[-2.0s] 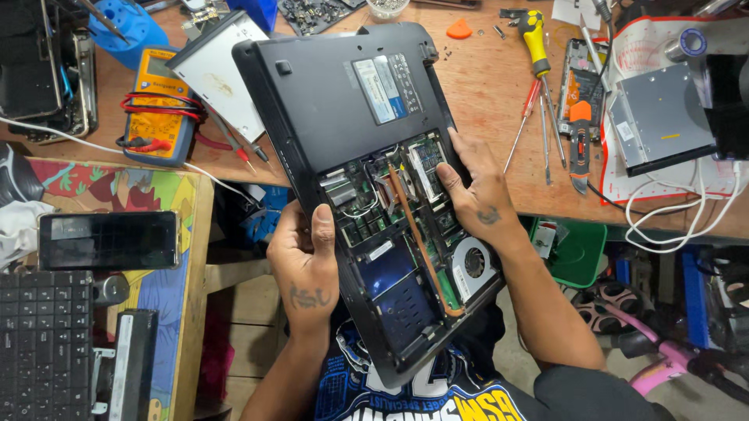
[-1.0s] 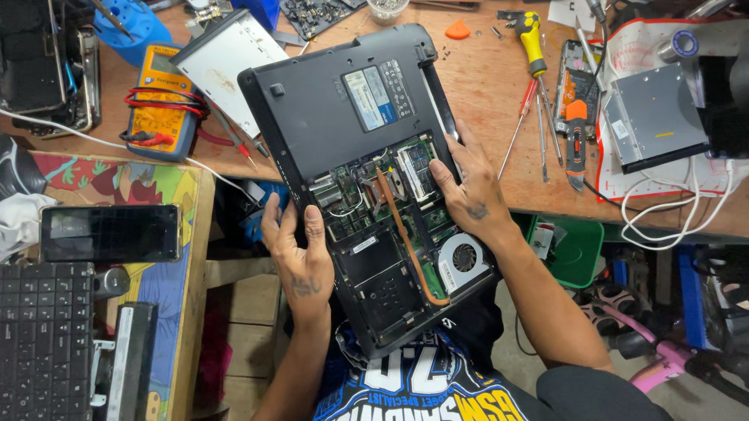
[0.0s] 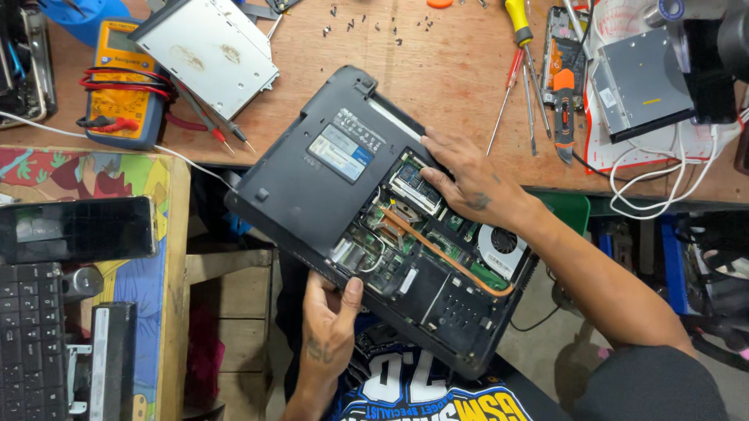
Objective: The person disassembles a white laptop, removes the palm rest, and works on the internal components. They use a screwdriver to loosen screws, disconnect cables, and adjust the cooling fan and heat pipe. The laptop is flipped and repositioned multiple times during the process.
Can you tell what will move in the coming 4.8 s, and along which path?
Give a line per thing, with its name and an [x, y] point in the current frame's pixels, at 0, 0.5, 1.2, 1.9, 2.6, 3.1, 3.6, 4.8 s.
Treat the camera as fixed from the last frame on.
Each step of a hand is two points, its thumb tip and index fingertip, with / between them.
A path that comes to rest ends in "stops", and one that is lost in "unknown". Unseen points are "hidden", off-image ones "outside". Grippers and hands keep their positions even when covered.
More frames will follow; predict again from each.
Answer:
black laptop: [386, 220] [391, 183] [391, 164] [391, 155] [399, 165] stops
left hand: [356, 281]/[352, 263] [366, 258]/[366, 244] [349, 249]/[365, 251] [349, 249]/[353, 250] [357, 243]/[355, 231] [254, 216]/[239, 198] [252, 218]/[242, 199] [254, 216]/[247, 193]
right hand: [425, 176]/[425, 140] [414, 140]/[409, 107] [412, 127]/[413, 100] [412, 119]/[412, 95] stops

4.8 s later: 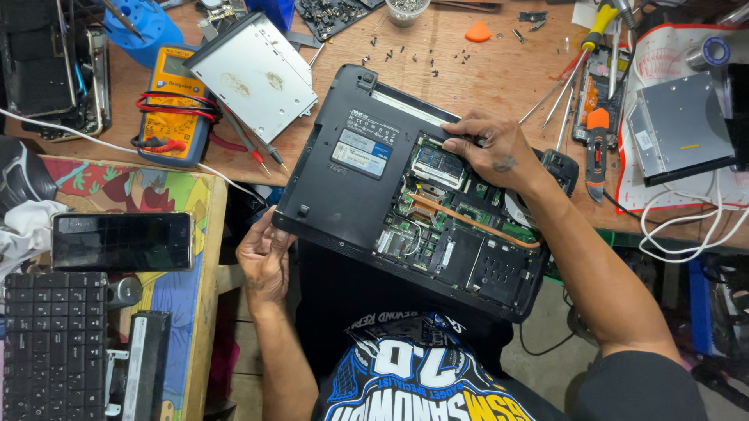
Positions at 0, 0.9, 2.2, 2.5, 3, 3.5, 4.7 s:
left hand: [284, 231]/[278, 208] [302, 237]/[276, 204] [298, 238]/[268, 212] [299, 239]/[268, 210] [299, 233]/[273, 211] [300, 232]/[276, 213] [303, 238]/[280, 213]
right hand: [446, 146]/[444, 128] [444, 143]/[443, 124] [401, 287]/[416, 268] [406, 289]/[419, 262] [427, 280]/[436, 250] [426, 279]/[433, 251] [434, 293]/[438, 281]

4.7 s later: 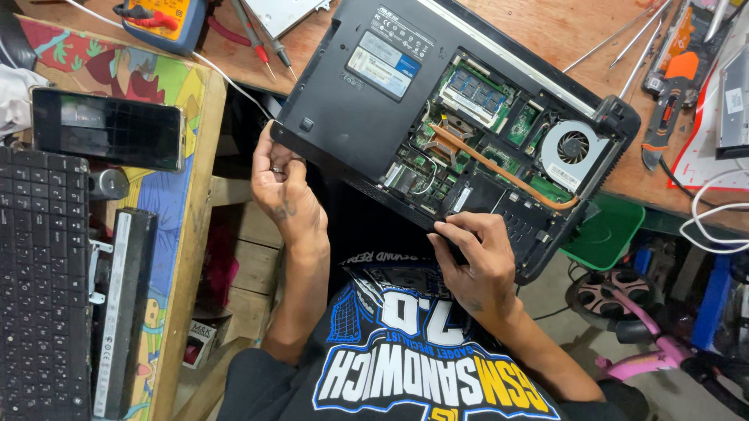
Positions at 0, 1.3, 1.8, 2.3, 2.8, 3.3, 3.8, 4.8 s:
black laptop: [454, 126] [418, 122] [414, 124] [415, 127] [422, 126] [424, 125] [428, 123] [435, 124]
left hand: [299, 155]/[276, 122] [295, 164]/[274, 125] [309, 167]/[272, 124] [333, 190]/[260, 135] [371, 206]/[365, 158] [386, 211]/[392, 180] stops
right hand: [433, 236]/[440, 223] [401, 218]/[410, 189] [402, 217]/[407, 193] [399, 218]/[401, 196] [396, 221]/[403, 198] [398, 213]/[411, 190] [390, 200]/[401, 164] [413, 189]/[413, 178]

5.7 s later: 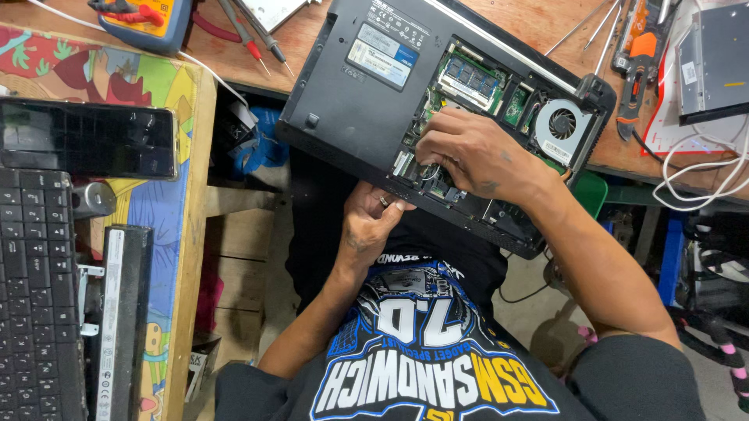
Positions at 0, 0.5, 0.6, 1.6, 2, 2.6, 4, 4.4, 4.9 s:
black laptop: [445, 113] [444, 114] [444, 114] [444, 111] [441, 110] [444, 113] [441, 108] [444, 98] [445, 115]
left hand: [403, 201]/[401, 174] [404, 201]/[400, 173] [405, 201]/[401, 174] [402, 202]/[399, 172] [401, 201]/[397, 172] [373, 198]/[356, 187] [403, 178]/[395, 171] [406, 178]/[399, 171] [409, 175]/[403, 165]
right hand: [429, 161]/[427, 159] [433, 165]/[428, 156] [435, 167]/[427, 156] [419, 164]/[424, 157] [430, 172]/[420, 165] [421, 164]/[422, 162] [428, 171]/[401, 164] [441, 170]/[408, 164] [427, 165]/[416, 161]

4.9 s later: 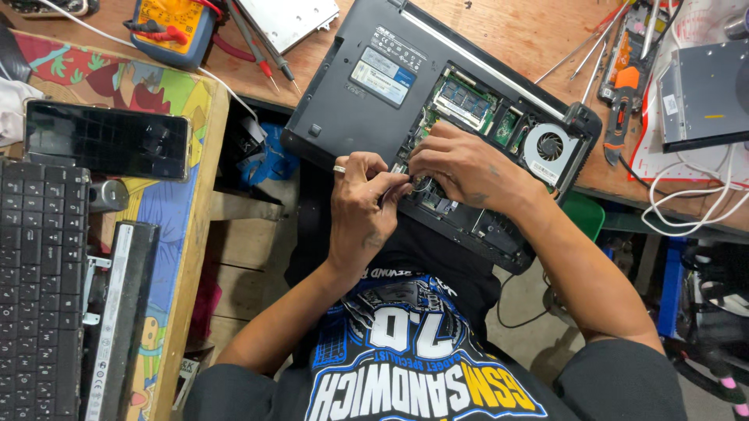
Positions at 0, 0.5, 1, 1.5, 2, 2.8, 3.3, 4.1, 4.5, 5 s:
black laptop: [442, 131] [443, 128] [441, 126] [438, 122] [441, 115] [439, 118] [435, 115] [432, 120] [440, 122] [444, 120]
red-handled screwdriver: [589, 40] [589, 40] [589, 40] [589, 40] [589, 40] [589, 40] [569, 23] [545, 106] [502, 137] [471, 144]
left hand: [407, 186]/[401, 177] [402, 176]/[398, 168] [404, 183]/[394, 176] [406, 176]/[398, 173] [406, 175]/[398, 174] [405, 179]/[400, 172] [406, 182]/[399, 176] [413, 171]/[399, 170] stops
right hand: [425, 178]/[414, 173] [419, 166]/[416, 163] [418, 165]/[417, 162] [415, 162]/[415, 158] [510, 99]/[509, 89] [574, 47]/[616, 8] [589, 37]/[596, 42] [496, 132]/[506, 119] [461, 154]/[465, 144] [434, 160]/[444, 156]

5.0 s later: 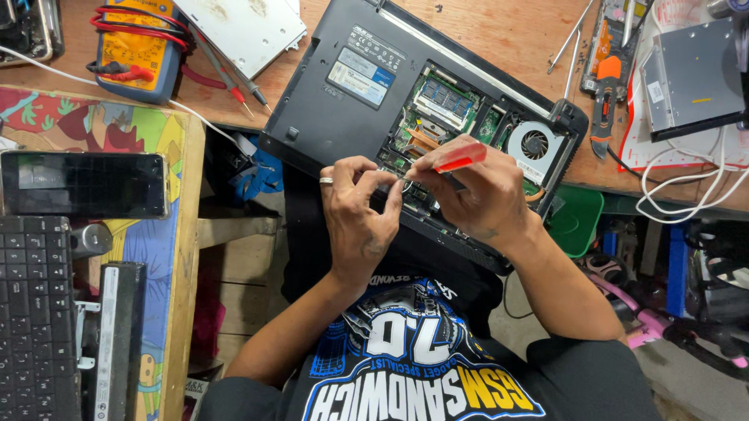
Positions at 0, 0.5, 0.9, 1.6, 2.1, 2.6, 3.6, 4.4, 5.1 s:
red-handled screwdriver: [445, 163] [446, 149] [438, 151] [451, 143] [502, 133] outside outside [482, 192] [451, 190]
left hand: [400, 184]/[392, 181] [397, 177]/[407, 166] [399, 175]/[404, 169] [404, 176]/[409, 166] [410, 183]/[412, 159] [447, 114]/[450, 119] [500, 35]/[500, 31] [392, 193]/[383, 189] [389, 195]/[382, 193]
right hand: [415, 174]/[424, 170] [417, 176]/[425, 139] [412, 164]/[419, 153] [425, 163]/[428, 146] [458, 154]/[465, 133] [609, 101]/[636, 87] [623, 121]/[636, 118] [447, 195]/[464, 182] [421, 196]/[437, 185]

